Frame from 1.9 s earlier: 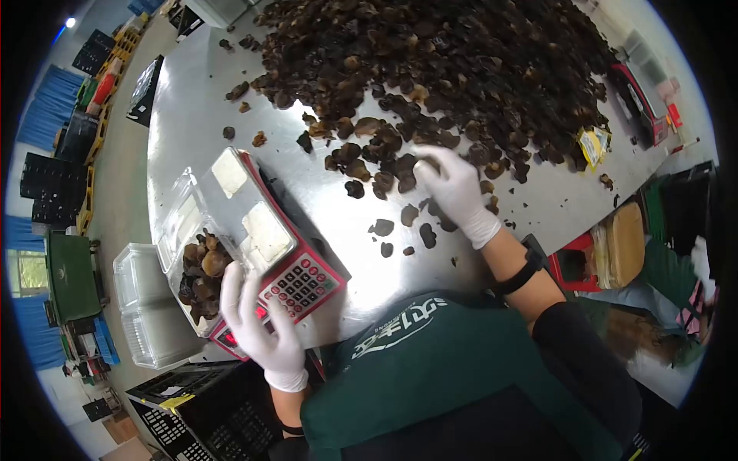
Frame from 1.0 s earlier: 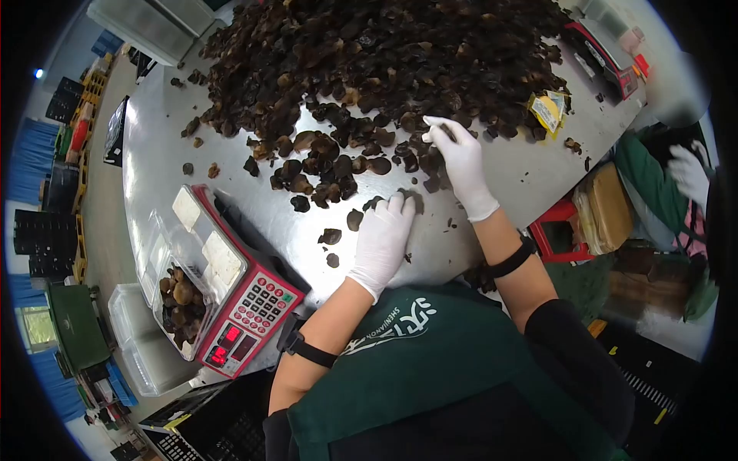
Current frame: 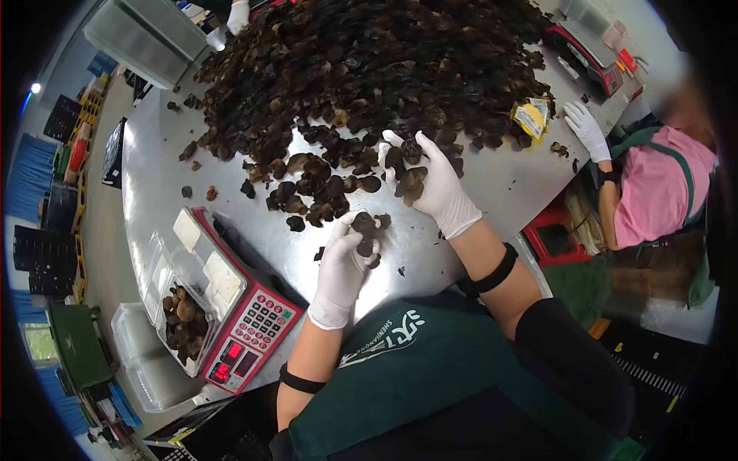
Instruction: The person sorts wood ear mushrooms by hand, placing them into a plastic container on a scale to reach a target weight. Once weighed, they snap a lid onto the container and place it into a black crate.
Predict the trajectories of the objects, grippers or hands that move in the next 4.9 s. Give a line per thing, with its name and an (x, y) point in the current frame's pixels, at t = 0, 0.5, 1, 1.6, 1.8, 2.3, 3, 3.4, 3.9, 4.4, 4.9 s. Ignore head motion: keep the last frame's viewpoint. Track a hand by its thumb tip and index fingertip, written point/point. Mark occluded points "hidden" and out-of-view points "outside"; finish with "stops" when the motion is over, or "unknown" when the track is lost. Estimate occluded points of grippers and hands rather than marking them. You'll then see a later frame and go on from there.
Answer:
handful of wood ear mushrooms: (406, 171) (366, 202) (381, 183) hidden hidden hidden hidden hidden hidden hidden hidden
handful of wood ear mushrooms: (369, 230) (354, 231) (366, 235) (395, 260) (403, 268) (349, 286) hidden hidden hidden hidden hidden
left hand: (361, 235)/(365, 213) (369, 224)/(361, 225) (351, 232)/(360, 237) (419, 265)/(408, 249) (409, 271)/(400, 259) (362, 285)/(360, 279) (196, 352)/(188, 342) (143, 340)/(149, 326) (134, 367)/(132, 343) (137, 376)/(132, 356) (141, 329)/(131, 322)
right hand: (418, 133)/(386, 133) (374, 171)/(347, 178) (394, 151)/(365, 154) (465, 170)/(464, 182) (423, 200)/(439, 189) (402, 180)/(396, 165) (348, 183)/(355, 175) (145, 319)/(147, 309) (122, 276)/(140, 293) (333, 147)/(322, 158) (284, 237)/(275, 235)

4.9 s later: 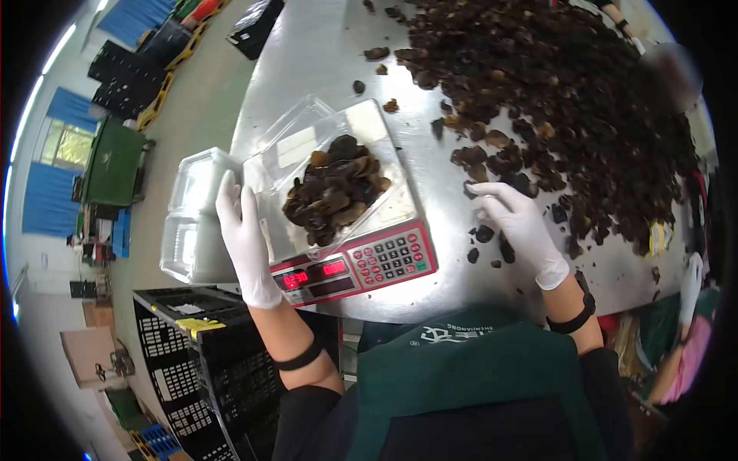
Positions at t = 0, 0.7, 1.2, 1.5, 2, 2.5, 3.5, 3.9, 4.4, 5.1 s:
clear plastic clamshell container: (327, 182) (329, 193) (355, 211) (400, 241) (419, 283) (168, 417) hidden hidden hidden hidden
clear plastic clamshell container: hidden hidden hidden hidden hidden hidden hidden (201, 194) (230, 202) (307, 190)
left hand: (246, 189)/(229, 174) (289, 250)/(287, 223) (330, 284)/(288, 239) (365, 309)/(320, 263) (280, 386)/(281, 313) (164, 443)/(153, 426) (202, 225)/(193, 220) (184, 221)/(186, 230) (279, 203)/(277, 197) (653, 317)/(656, 310)
right hand: (486, 200)/(473, 192) (400, 153)/(389, 143) (434, 215)/(419, 178) (477, 255)/(469, 214) (485, 269)/(456, 230) (366, 286)/(346, 268) (536, 274)/(517, 267) (569, 273)/(556, 264) (575, 165)/(570, 151) (618, 250)/(616, 241)

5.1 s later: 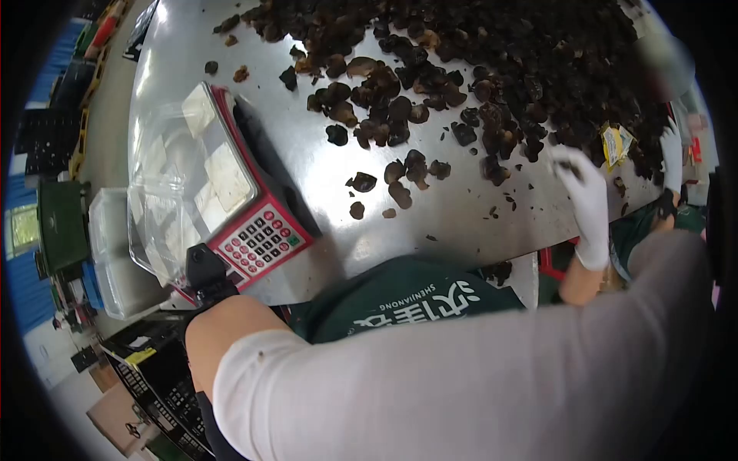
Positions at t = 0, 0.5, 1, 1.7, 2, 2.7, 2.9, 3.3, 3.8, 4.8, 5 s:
handful of wood ear mushrooms: hidden hidden hidden hidden hidden hidden hidden (478, 79) (478, 106) (117, 235) hidden
left hand: (612, 325)/(615, 318) (335, 214)/(358, 205) (407, 224)/(426, 217) (437, 163)/(457, 145) (469, 148)/(481, 133) (407, 226)/(414, 222) (397, 220)/(402, 217) (391, 90)/(383, 58) (394, 90)/(406, 91) (123, 270)/(111, 248) (140, 263)/(130, 240)
right hand: (559, 168)/(553, 155) (502, 162)/(518, 111) (525, 111)/(527, 106) (505, 93)/(497, 94) (495, 148)/(491, 146) (447, 34)/(455, 19) (413, 71)/(408, 51) (478, 61)/(459, 54) (466, 115)/(456, 87) (101, 231)/(106, 233) (138, 236)/(154, 224)

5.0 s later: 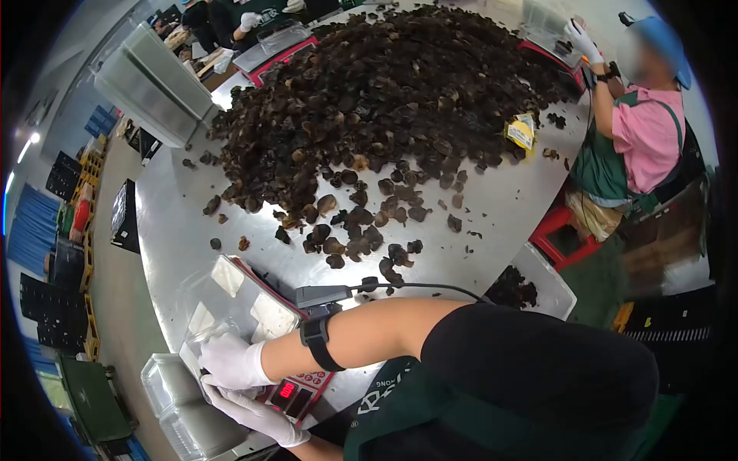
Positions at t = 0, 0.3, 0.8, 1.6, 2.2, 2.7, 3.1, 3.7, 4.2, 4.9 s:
handful of wood ear mushrooms: hidden hidden hidden (356, 259) (366, 232) (374, 213) (371, 284) (369, 288) (403, 275) (426, 292)
left hand: (222, 392)/(204, 381) (246, 382)/(219, 375) (385, 235)/(384, 215) (343, 262)/(337, 240) (417, 182)/(415, 171) (374, 208)/(371, 199) (380, 272)/(379, 268) (372, 284)/(367, 279) (404, 279)/(404, 267) (431, 293)/(429, 289)
right hand: (209, 378)/(220, 368) (276, 293)/(266, 283) (392, 189)/(377, 186) (416, 153)/(411, 153) (442, 183)/(433, 179) (447, 190)/(450, 186) (443, 188)/(435, 186) (404, 249)/(402, 241) (480, 198)/(459, 209) (437, 216)/(443, 213)

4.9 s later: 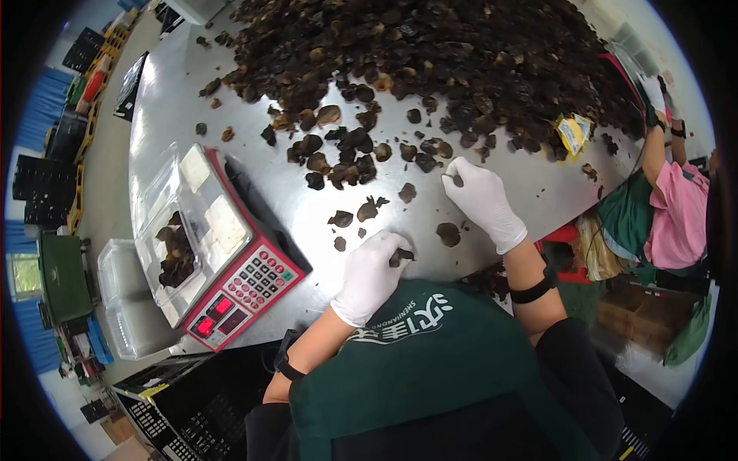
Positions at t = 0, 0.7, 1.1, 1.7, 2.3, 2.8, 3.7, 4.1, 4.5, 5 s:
handful of wood ear mushrooms: (400, 256) (139, 278) (130, 270) hidden hidden hidden hidden hidden hidden hidden
handful of wood ear mushrooms: hidden hidden hidden (288, 108) (321, 99) (157, 215) hidden hidden hidden hidden
left hand: (405, 259)/(404, 254) (140, 263)/(138, 259) (136, 263)/(131, 266) (162, 265)/(151, 261) (375, 267)/(376, 258) (353, 282)/(347, 276) (415, 263)/(420, 254) (444, 233)/(457, 192) (364, 151)/(358, 150) (342, 131)/(332, 118)
right hand: (446, 175)/(454, 175) (315, 167)/(318, 162) (166, 279)/(150, 251) (298, 118)/(279, 90) (320, 90)/(304, 87) (145, 215)/(148, 212) (475, 225)/(473, 201) (482, 228)/(480, 210) (513, 205)/(513, 189) (475, 158)/(473, 145)

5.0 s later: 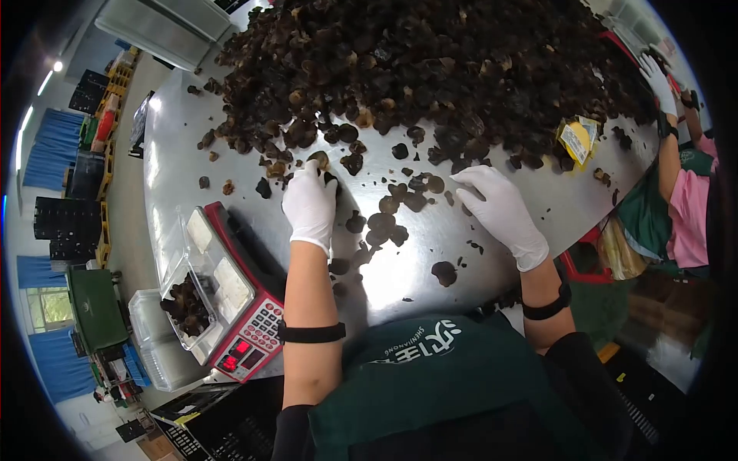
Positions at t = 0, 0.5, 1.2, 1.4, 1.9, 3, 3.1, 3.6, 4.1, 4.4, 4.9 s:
left hand: (328, 179)/(316, 167) (330, 237)/(326, 225) (353, 273)/(352, 267) (376, 230)/(372, 227) (367, 268)/(364, 260) (330, 316)/(329, 307) (293, 329)/(289, 322) (166, 317)/(164, 301) (174, 316)/(154, 307) (185, 315)/(161, 304) (193, 341)/(173, 327)
right hand: (464, 194)/(460, 179) (410, 209)/(406, 197) (426, 216)/(418, 211) (484, 195)/(466, 206) (396, 153)/(392, 137) (299, 196)/(301, 188) (294, 185)/(300, 182) (193, 316)/(186, 306) (293, 187)/(288, 176) (297, 193)/(304, 190) (311, 213)/(319, 207)

